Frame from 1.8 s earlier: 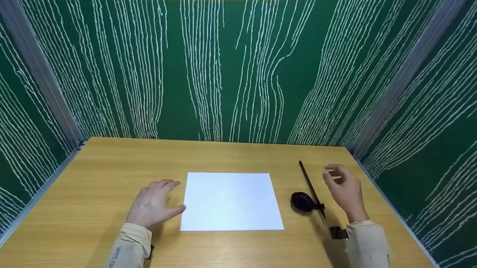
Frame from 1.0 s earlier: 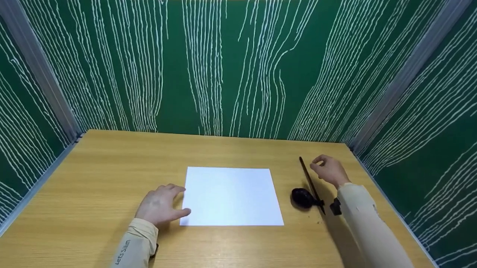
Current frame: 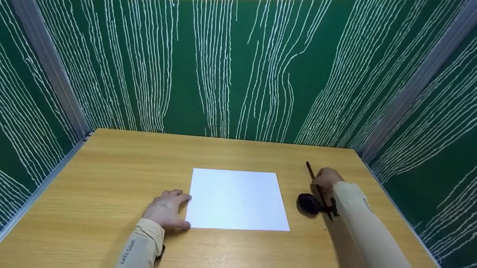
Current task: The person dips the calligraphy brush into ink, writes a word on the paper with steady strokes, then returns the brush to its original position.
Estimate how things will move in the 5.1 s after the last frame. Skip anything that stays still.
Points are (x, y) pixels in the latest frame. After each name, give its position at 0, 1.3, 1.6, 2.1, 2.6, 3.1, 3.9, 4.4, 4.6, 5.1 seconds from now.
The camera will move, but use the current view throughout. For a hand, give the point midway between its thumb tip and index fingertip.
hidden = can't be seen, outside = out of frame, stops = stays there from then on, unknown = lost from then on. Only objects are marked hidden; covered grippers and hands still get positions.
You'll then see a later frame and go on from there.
dark calligraphy brush: (319, 190) (330, 180) (338, 169) (336, 171) (331, 175) (331, 175) (340, 172) (339, 172) (338, 172) (345, 171)
right hand: (324, 180) (338, 164) (347, 158) (347, 165) (342, 168) (342, 168) (351, 167) (350, 167) (350, 167) (358, 165)

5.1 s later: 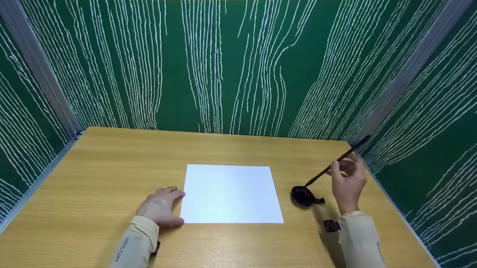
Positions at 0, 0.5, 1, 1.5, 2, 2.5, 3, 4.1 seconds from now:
dark calligraphy brush: (335, 162) (324, 155) (291, 150) (266, 148) (240, 153) (223, 154) (214, 153) (211, 157)
right hand: (348, 157) (335, 152) (301, 146) (275, 144) (250, 147) (232, 151) (223, 151) (219, 154)

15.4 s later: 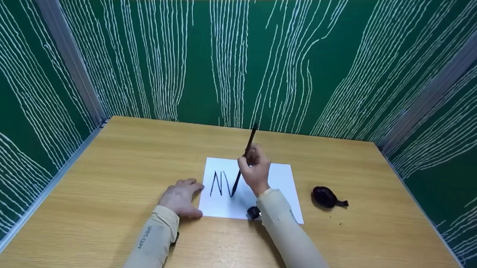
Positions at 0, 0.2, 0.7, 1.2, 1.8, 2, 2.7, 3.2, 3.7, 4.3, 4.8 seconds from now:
dark calligraphy brush: (244, 160) (245, 159) (247, 157) (249, 152) (251, 150) (251, 150) (258, 149) (255, 149) stops
right hand: (253, 152) (254, 151) (256, 148) (258, 146) (259, 146) (260, 146) stops

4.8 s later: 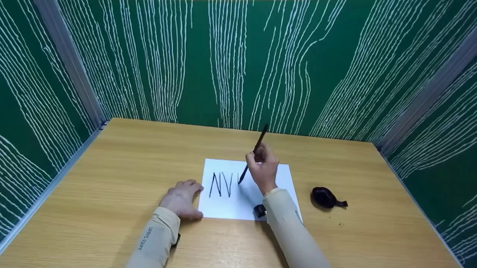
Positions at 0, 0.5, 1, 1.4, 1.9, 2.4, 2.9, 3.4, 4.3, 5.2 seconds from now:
dark calligraphy brush: (253, 154) (252, 157) (251, 159) (253, 158) (263, 148) (261, 149) (260, 151) (260, 153) (258, 159) (269, 148)
right hand: (262, 148) (261, 149) (261, 150) (264, 149) (272, 144) (269, 145) (268, 146) (269, 147) (267, 150) (279, 144)

